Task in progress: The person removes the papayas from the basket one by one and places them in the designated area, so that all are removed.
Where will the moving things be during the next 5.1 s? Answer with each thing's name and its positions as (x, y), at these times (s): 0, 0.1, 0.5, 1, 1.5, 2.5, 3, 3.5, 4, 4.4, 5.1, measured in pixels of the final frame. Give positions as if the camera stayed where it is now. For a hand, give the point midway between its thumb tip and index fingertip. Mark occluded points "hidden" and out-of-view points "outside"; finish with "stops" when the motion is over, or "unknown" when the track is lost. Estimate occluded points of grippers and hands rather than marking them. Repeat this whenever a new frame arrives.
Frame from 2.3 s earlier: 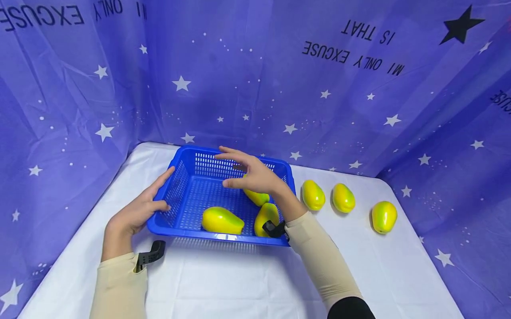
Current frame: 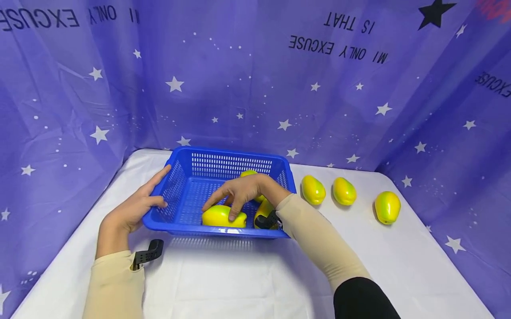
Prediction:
yellow-green papaya: (224, 217) (224, 217) (220, 209) (217, 197) (212, 179) (248, 165) (281, 167) (308, 181) (323, 201) (328, 214) (326, 227)
right hand: (213, 217) (213, 216) (212, 204) (211, 189) (209, 170) (251, 153) (285, 156) (311, 170) (324, 192) (328, 205) (325, 217)

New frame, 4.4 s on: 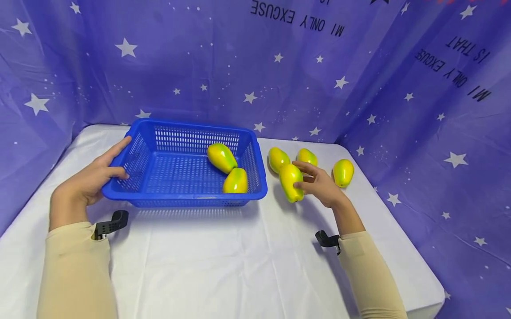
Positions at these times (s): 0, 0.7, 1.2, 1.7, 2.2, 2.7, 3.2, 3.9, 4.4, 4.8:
yellow-green papaya: (291, 182) (290, 193) (287, 194) (285, 195) (283, 196) (282, 196) (278, 199) stops
right hand: (292, 174) (290, 186) (288, 186) (287, 187) (287, 188) (287, 187) (295, 172) (275, 144) (244, 125) (216, 121)

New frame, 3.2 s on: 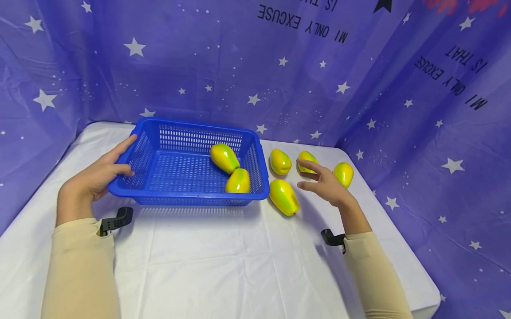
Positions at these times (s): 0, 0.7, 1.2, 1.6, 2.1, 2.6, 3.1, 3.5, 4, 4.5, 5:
yellow-green papaya: (225, 159) (225, 159) (225, 159) (225, 159) (225, 159) (225, 159) (223, 161) (222, 161) (220, 160) (218, 156) (214, 137)
right hand: (297, 173) (279, 146) (250, 126) (222, 122) (212, 129) (216, 142) (215, 152) (214, 157) (214, 156) (214, 151) (213, 133)

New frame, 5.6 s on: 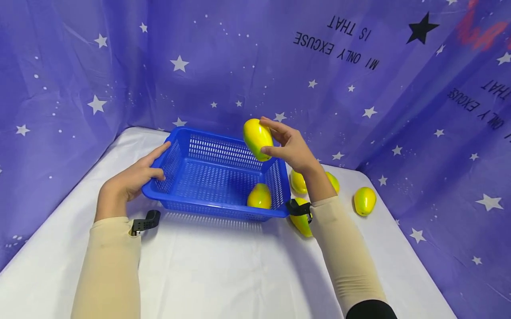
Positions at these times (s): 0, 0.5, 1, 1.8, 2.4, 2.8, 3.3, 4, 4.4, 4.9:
yellow-green papaya: (258, 140) (295, 141) (329, 157) (354, 190) (346, 205) (341, 209) (340, 211) (342, 212) stops
right hand: (261, 135) (299, 139) (334, 156) (358, 188) (350, 202) (345, 206) (342, 208) (344, 208) (348, 205) (350, 197)

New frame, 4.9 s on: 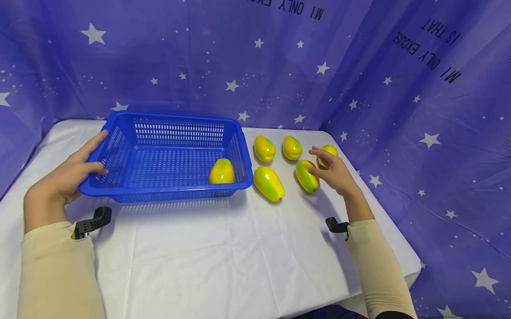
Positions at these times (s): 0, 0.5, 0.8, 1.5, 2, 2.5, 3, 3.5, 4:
yellow-green papaya: (222, 173) (222, 173) (222, 173) (222, 173) (222, 173) (201, 171) (172, 176) (160, 181) (160, 181)
right hand: (309, 161) (284, 131) (255, 119) (196, 119) (196, 158) (178, 160) (157, 156) (148, 154) (152, 160)

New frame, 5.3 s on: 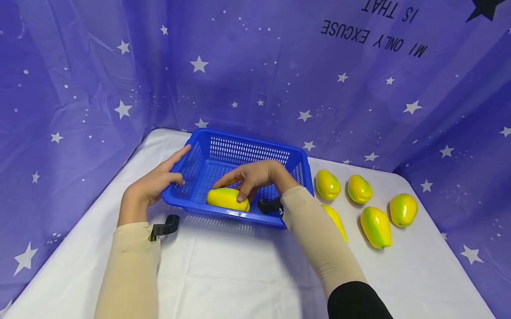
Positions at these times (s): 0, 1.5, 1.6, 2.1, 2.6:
yellow-green papaya: (228, 199) (223, 158) (227, 154) (247, 154) (266, 148)
right hand: (223, 196) (226, 150) (230, 147) (251, 144) (270, 139)

